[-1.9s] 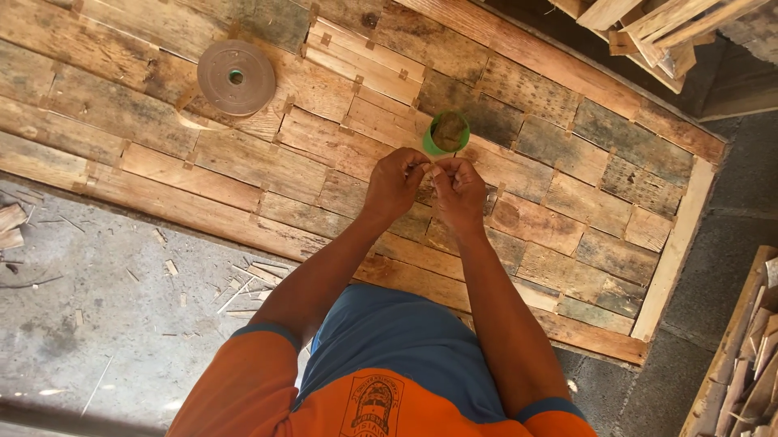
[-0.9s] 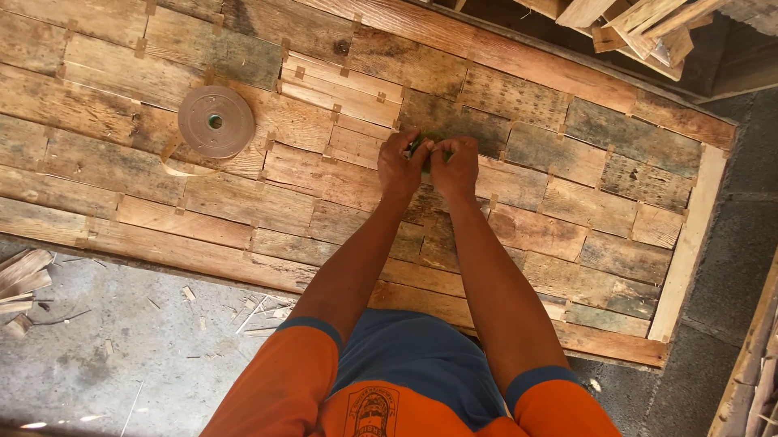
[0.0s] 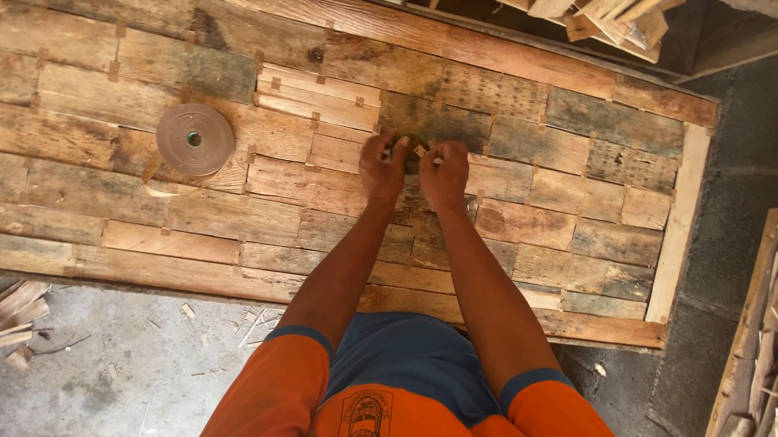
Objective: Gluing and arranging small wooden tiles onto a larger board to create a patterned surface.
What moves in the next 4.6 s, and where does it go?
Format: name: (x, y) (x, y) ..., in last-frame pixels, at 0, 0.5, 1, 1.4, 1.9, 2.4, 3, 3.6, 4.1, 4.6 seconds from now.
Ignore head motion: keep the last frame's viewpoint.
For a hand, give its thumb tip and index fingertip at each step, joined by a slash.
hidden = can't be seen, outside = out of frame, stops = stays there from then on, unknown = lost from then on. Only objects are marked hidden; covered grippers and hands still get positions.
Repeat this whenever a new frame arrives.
small piece of brown paper tape: (421, 151) (415, 151) (410, 151) (407, 149) (406, 147) (440, 154) (457, 200) (636, 262) (651, 226) (641, 222)
left hand: (405, 140)/(394, 133) (412, 154)/(407, 132) (407, 153)/(390, 125) (399, 152)/(379, 134) (399, 147)/(382, 137) (397, 149)/(378, 141) (434, 209)/(416, 192) (418, 268)/(408, 258) (436, 290)/(426, 281) (439, 296)/(427, 287)
right hand: (428, 154)/(434, 158) (423, 154)/(424, 149) (424, 154)/(423, 147) (428, 145)/(435, 127) (422, 139)/(418, 135) (433, 143)/(440, 136) (465, 200)/(465, 203) (641, 262)/(643, 261) (655, 223)/(656, 224) (642, 222)/(644, 222)

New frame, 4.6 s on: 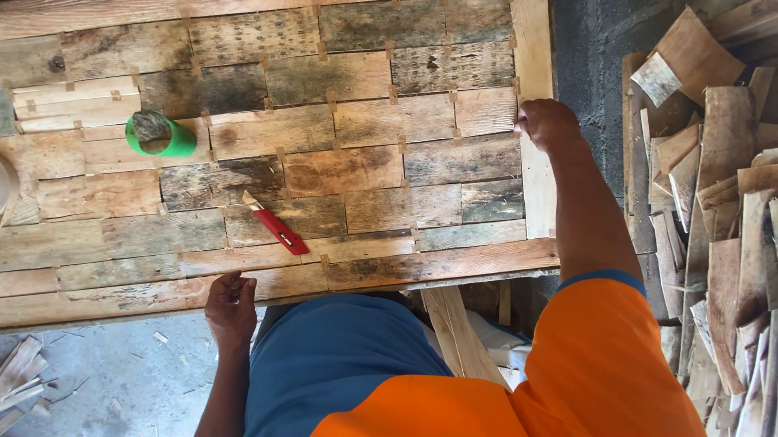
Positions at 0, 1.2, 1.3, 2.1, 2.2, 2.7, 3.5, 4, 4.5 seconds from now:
right hand: (516, 126)/(523, 124) (517, 127)/(525, 121) (514, 128)/(526, 121) (515, 131)/(523, 119) (516, 131)/(524, 119) (516, 126)/(526, 120) (514, 129)/(527, 114) (529, 117)/(535, 112) (565, 70)/(540, 79)

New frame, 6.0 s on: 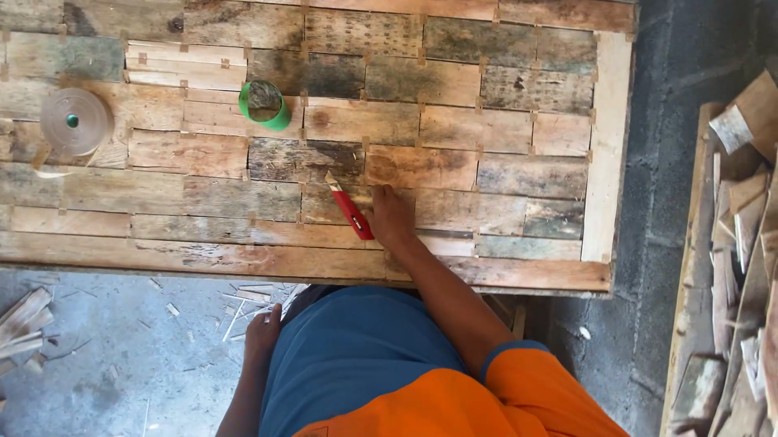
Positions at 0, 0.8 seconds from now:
left hand: (278, 305)/(274, 316) (257, 281)/(273, 281)

